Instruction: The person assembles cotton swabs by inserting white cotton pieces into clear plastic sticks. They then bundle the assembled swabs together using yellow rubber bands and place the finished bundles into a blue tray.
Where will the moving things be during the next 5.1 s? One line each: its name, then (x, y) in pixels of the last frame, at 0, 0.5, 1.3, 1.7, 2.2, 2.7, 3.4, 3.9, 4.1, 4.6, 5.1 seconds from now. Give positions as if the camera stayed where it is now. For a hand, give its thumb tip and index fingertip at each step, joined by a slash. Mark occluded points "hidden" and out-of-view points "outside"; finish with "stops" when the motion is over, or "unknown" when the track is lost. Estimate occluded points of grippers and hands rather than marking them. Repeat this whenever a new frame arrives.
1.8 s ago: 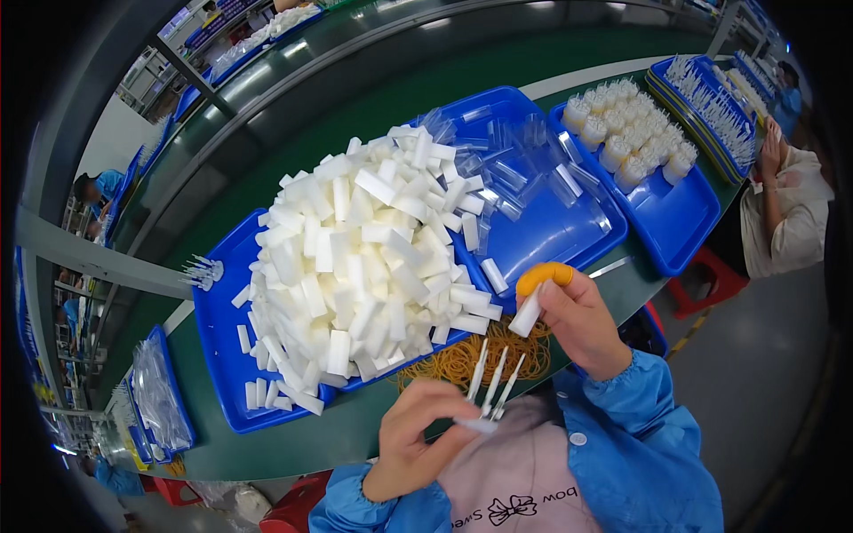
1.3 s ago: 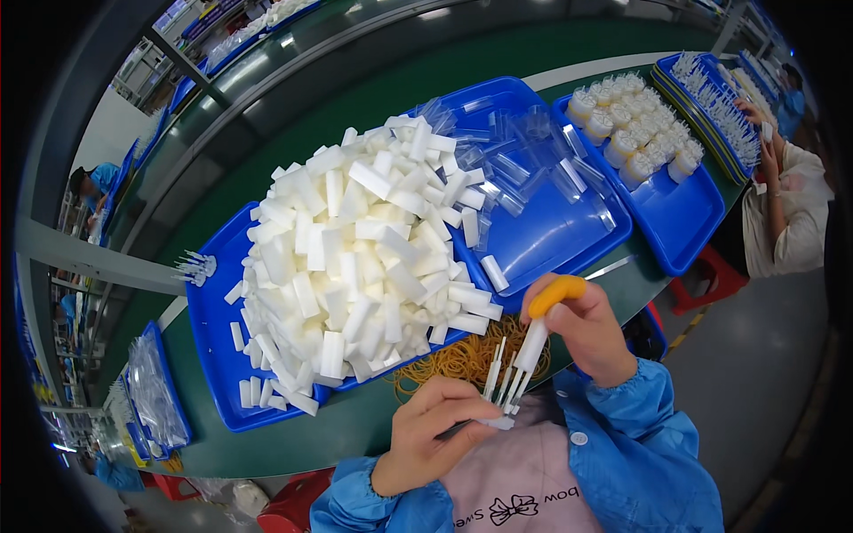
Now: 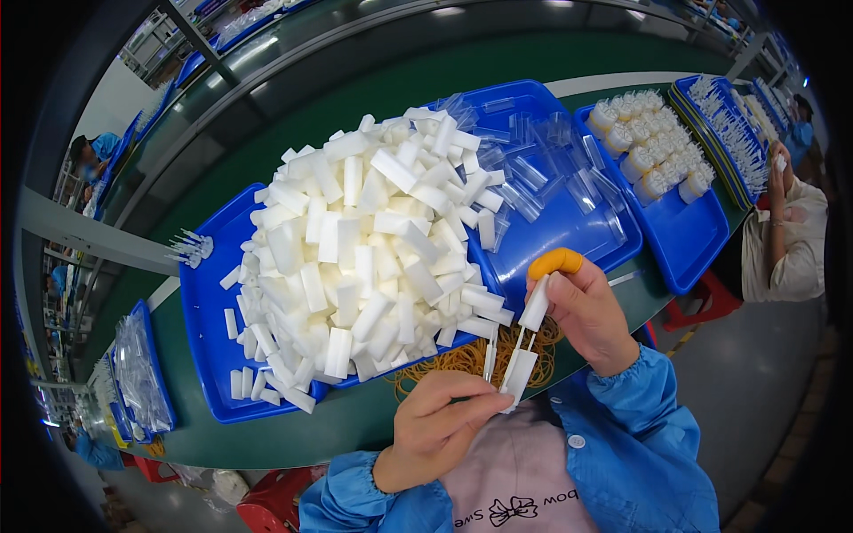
white pronged plastic holder: (505, 378) (505, 370) (498, 374) (493, 384) (499, 394) (485, 388) (497, 373) (491, 388) (494, 396) (471, 389) (478, 386)
white cotton piece: (536, 305) (530, 302) (529, 337) (515, 365) (509, 390) (496, 385) hidden hidden hidden hidden hidden
white cotton piece: (486, 229) (486, 229) (486, 229) (486, 229) (486, 229) (510, 248) (514, 318) (500, 391) (499, 403) (484, 388) (489, 385)
white cotton piece: (482, 297) (482, 297) (482, 297) (482, 297) (482, 297) (482, 297) (482, 297) (482, 297) (482, 297) (482, 297) (501, 288)
left hand: (488, 408)/(505, 398) (480, 409)/(507, 394) (473, 428)/(506, 406) (474, 434)/(502, 418) (478, 421)/(476, 399) (469, 421)/(471, 410) (481, 409)/(495, 400) (482, 415)/(475, 392) (474, 422)/(470, 403) (455, 417)/(459, 405) (462, 414)/(468, 400)
right hand: (551, 279)/(535, 266) (546, 277)/(530, 262) (542, 305)/(533, 294) (529, 352)/(528, 327) (527, 346)/(515, 310) (512, 236)/(505, 215) (524, 301)/(505, 280) (517, 374)/(512, 357) (515, 380)/(506, 356) (516, 306)/(515, 283) (514, 294)/(506, 277)

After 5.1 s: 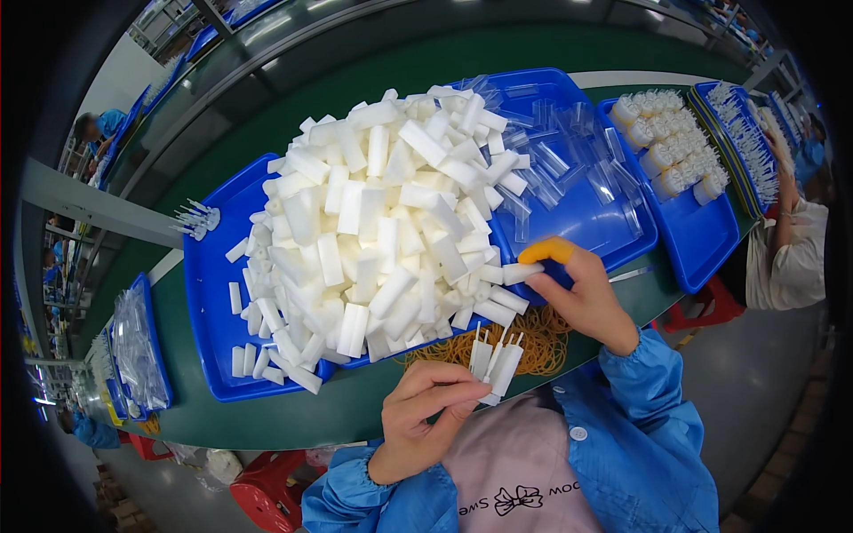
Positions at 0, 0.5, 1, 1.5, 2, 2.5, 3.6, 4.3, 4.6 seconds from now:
white pronged plastic holder: (494, 370) (510, 377) (506, 381) (501, 379) (517, 393) (525, 397) (513, 372) (509, 371) (510, 378)
white cotton piece: (521, 272) (551, 319) (519, 381) (512, 376) hidden hidden hidden hidden hidden
white cotton piece: (508, 300) (508, 300) (508, 300) (507, 298) (542, 333) (554, 361) (532, 374) hidden hidden
left hand: (475, 399)/(484, 385) (477, 420)/(507, 408) (488, 412)/(502, 396) (479, 407)/(484, 390) (485, 422)/(503, 412) (499, 435)/(516, 428) (501, 405)/(498, 324) (505, 408)/(499, 327) (494, 399)/(497, 336)
right hand: (533, 279)/(526, 261) (557, 292)/(547, 307) (516, 364)/(514, 352) (529, 311)/(524, 289) (561, 324)/(554, 307) (569, 355)/(549, 333) (513, 421)/(536, 346) (511, 406)/(517, 355) (547, 281)/(547, 237)

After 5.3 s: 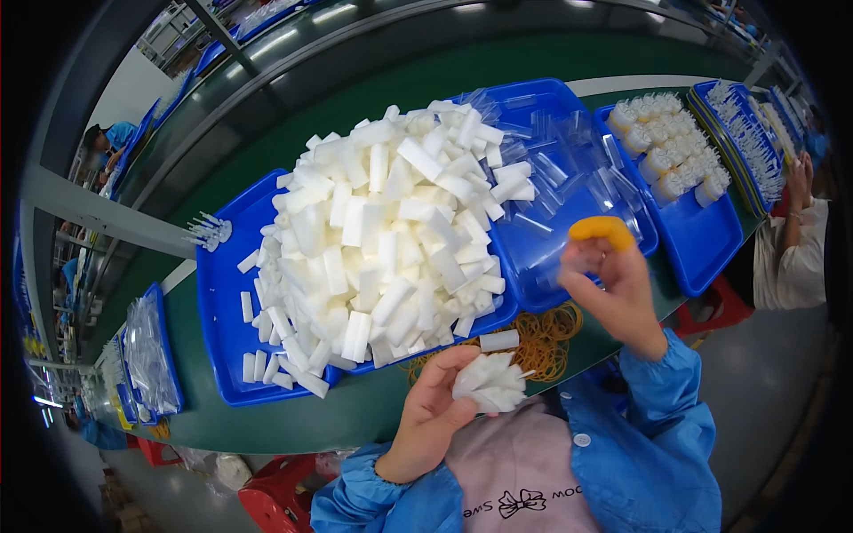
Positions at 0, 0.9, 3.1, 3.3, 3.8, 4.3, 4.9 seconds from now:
clear plastic sleeve: (576, 260) (535, 385) (496, 405) (489, 398) hidden hidden hidden
clear plastic sleeve: hidden hidden (551, 228) (559, 260) (553, 358) (543, 363) (539, 362)
left hand: (476, 401)/(478, 352) (502, 422)/(474, 379) (477, 434)/(447, 368) (478, 427)/(443, 369) (505, 438)/(473, 394) (505, 431)/(485, 389) (483, 419)/(456, 368)
right hand: (566, 278)/(574, 245) (528, 409)/(568, 358) (549, 234)/(549, 218) (561, 272)/(559, 252) (580, 337)/(572, 330) (562, 342)/(555, 333) (558, 357)/(561, 326)

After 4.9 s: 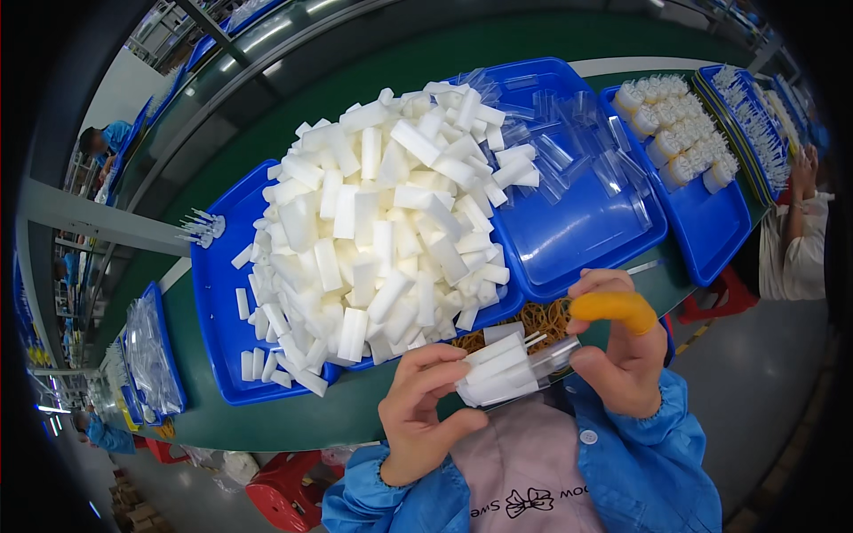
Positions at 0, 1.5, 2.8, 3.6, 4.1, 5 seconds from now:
white pronged plastic holder: (498, 374) (480, 373) (511, 398) (529, 416) (513, 382) (513, 388)
clear plastic sleeve: (549, 360) (497, 386) hidden hidden hidden hidden
clear plastic sleeve: hidden (559, 183) (571, 379) (582, 401) (563, 372) (534, 398)
left hand: (490, 418)/(461, 365) (461, 418)/(431, 374) (492, 442)/(472, 398) (514, 460)/(518, 409) (500, 427)/(506, 390) (495, 428)/(475, 383)
right hand: (569, 354)/(574, 322) (558, 201)/(566, 179) (603, 374)/(602, 354) (618, 403)/(621, 391) (590, 386)/(587, 343) (560, 400)/(565, 381)

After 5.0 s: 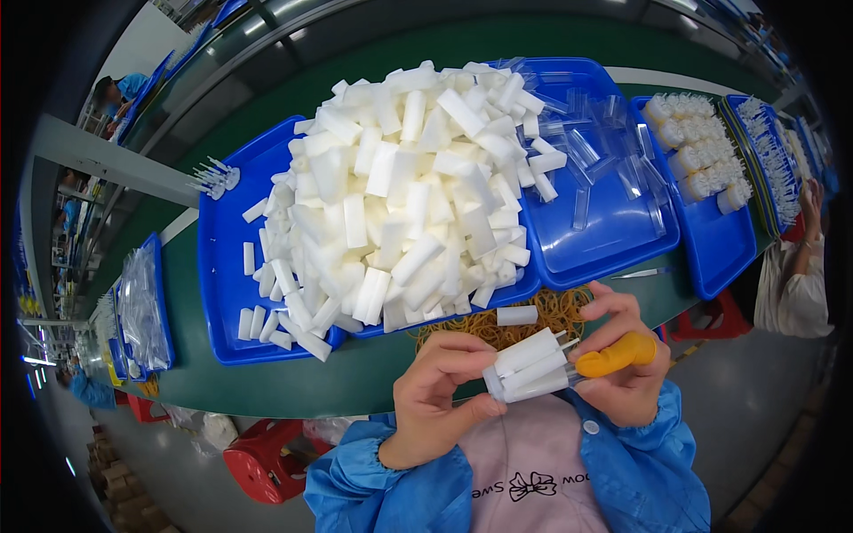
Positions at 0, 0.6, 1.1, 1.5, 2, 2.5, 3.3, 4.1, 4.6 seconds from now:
white pronged plastic holder: (528, 368) (520, 357) (519, 352) (530, 355) (532, 356) (527, 355) (538, 359) (522, 353) (510, 348)
clear plastic sleeve: hidden hidden (602, 234) (601, 308) (584, 318) (572, 333) (554, 368) (532, 369) hidden
clear plastic sleeve: hidden hidden hidden hidden hidden hidden hidden (587, 167) (618, 264)
left hand: (505, 408)/(491, 359) (497, 396)/(483, 349) (496, 395)/(480, 344) (507, 397)/(489, 361) (513, 397)/(520, 346) (509, 389)/(508, 340) (515, 402)/(503, 353) (502, 397)/(484, 341) (490, 391)/(470, 337)
right hand: (570, 386)/(579, 366) (604, 254)/(609, 228) (616, 238)/(614, 224) (620, 301)/(618, 254) (597, 326)/(602, 285) (589, 337)/(594, 299) (572, 379)/(585, 351) (589, 185)/(597, 168) (633, 273)/(623, 244)

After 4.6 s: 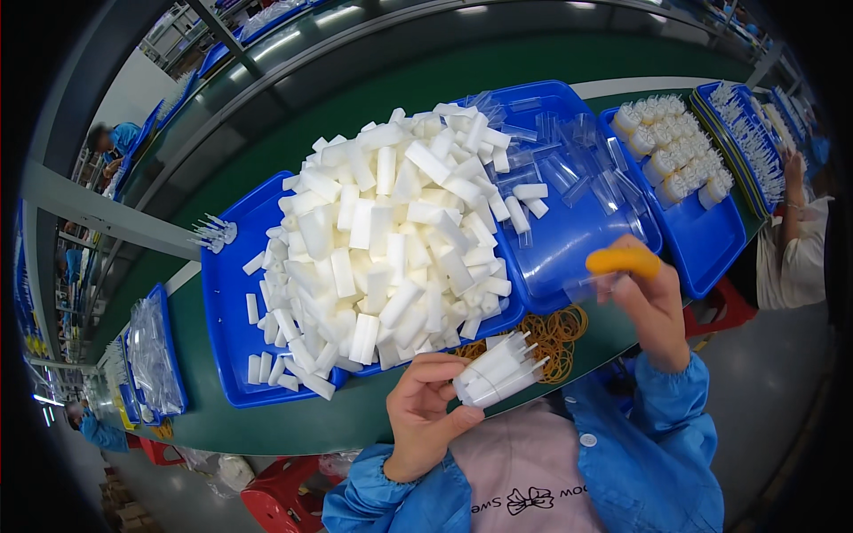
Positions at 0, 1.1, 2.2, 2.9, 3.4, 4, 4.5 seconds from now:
white pronged plastic holder: (497, 373) (515, 378) (528, 401) (510, 435) (449, 398) (508, 407) (534, 396)
clear plastic sleeve: (592, 284) (563, 349) (546, 367) hidden hidden hidden hidden
yellow rubber band: hidden hidden hidden hidden (564, 327) (572, 351) (528, 436)
left hand: (482, 414)/(459, 367) (505, 425)/(472, 378) (516, 407)/(538, 375) (500, 420)/(529, 392) (470, 424)/(476, 348) (541, 435)/(521, 342) (545, 414)/(546, 376)
right hand: (608, 290)/(595, 264) (581, 362)/(584, 312) (553, 400)/(543, 342) (503, 458)/(492, 410) (572, 328)/(582, 317) (575, 349)/(580, 344) (528, 452)/(514, 450)

